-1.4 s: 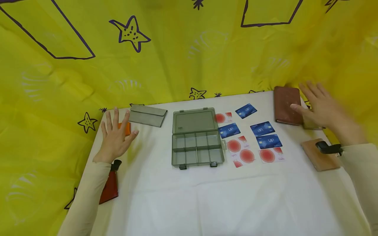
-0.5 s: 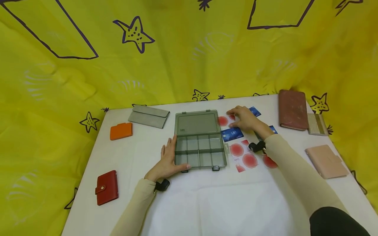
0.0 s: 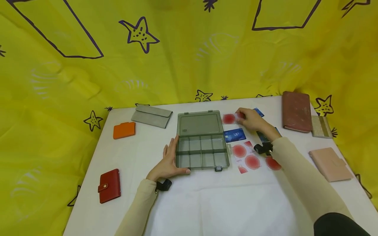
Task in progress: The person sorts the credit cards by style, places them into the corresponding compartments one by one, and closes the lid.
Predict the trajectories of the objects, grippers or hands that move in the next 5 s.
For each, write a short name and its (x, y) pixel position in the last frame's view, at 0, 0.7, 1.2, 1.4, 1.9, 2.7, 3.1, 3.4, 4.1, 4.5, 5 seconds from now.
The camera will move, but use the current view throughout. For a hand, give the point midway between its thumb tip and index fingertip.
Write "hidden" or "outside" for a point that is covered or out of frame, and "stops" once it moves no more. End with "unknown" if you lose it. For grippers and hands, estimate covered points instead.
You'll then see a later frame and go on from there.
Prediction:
red and white card: (232, 119) (204, 142) (191, 159) (191, 161) (191, 161) (191, 161) (191, 161) (191, 161) (191, 161) hidden hidden
red and white card: (243, 149) (243, 149) (243, 149) (243, 149) (243, 149) (243, 149) (243, 149) (246, 142) (211, 147) (193, 157) (191, 160)
right hand: (239, 118) (214, 141) (200, 161) (200, 159) (247, 143) (248, 149) (249, 148) (251, 140) (218, 149) (199, 159) (206, 156)

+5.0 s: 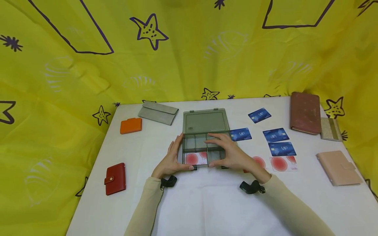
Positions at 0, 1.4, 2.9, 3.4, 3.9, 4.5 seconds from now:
red and white card: (257, 163) (253, 158) (196, 158) stops
right hand: (211, 154) (259, 157) (208, 155) (275, 151) (295, 161) (293, 165)

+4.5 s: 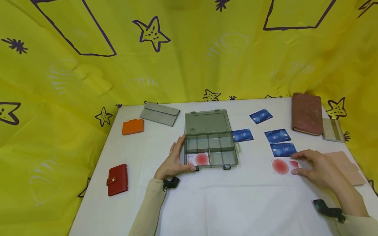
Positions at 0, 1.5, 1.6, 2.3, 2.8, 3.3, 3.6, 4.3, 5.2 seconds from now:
red and white card: (286, 167) (240, 142) (228, 143) (197, 156) (198, 159) stops
blue VIP card: (242, 136) (242, 136) (242, 136) (242, 136) (242, 136) (242, 137) (244, 137) (246, 134) (224, 157)
right hand: (295, 166) (250, 144) (237, 146) (203, 158) (235, 137) (249, 138) (251, 139) (258, 132) (235, 155)

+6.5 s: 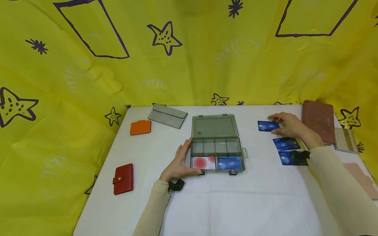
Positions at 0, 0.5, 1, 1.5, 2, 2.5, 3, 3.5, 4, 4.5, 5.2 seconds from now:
blue VIP card: (269, 126) (272, 127) (265, 125) (238, 151) (231, 161) (229, 163) (229, 163) (229, 163) (229, 163) (229, 163) hidden
blue VIP card: (286, 144) (286, 144) (286, 144) (286, 144) (286, 144) (286, 144) (286, 145) (286, 147) (273, 138) (250, 142) (234, 161)
right hand: (274, 125) (276, 127) (271, 124) (246, 154) (237, 165) (263, 145) (292, 145) (288, 147) (277, 137) (255, 146) (238, 162)

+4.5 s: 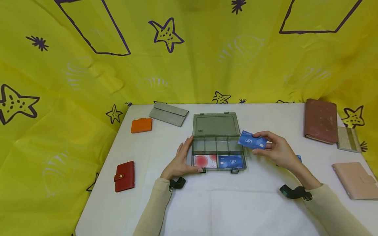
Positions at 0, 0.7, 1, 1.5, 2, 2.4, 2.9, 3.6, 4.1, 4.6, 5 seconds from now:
blue VIP card: (252, 141) (236, 160) (234, 161) (230, 161) (230, 161) (230, 161) (230, 161) hidden hidden hidden hidden
blue VIP card: (294, 160) (294, 160) (294, 160) (294, 160) (289, 161) (291, 161) (280, 150) (235, 157) (231, 162) stops
translucent green compartment box with hinged lid: (217, 142) (217, 142) (217, 142) (217, 142) (217, 142) (217, 142) (217, 142) (217, 142) (217, 142) (218, 140) (219, 153)
right hand: (256, 145) (239, 161) (237, 162) (253, 153) (296, 162) (298, 164) (290, 148) (244, 160) (248, 136) (245, 138) (242, 142)

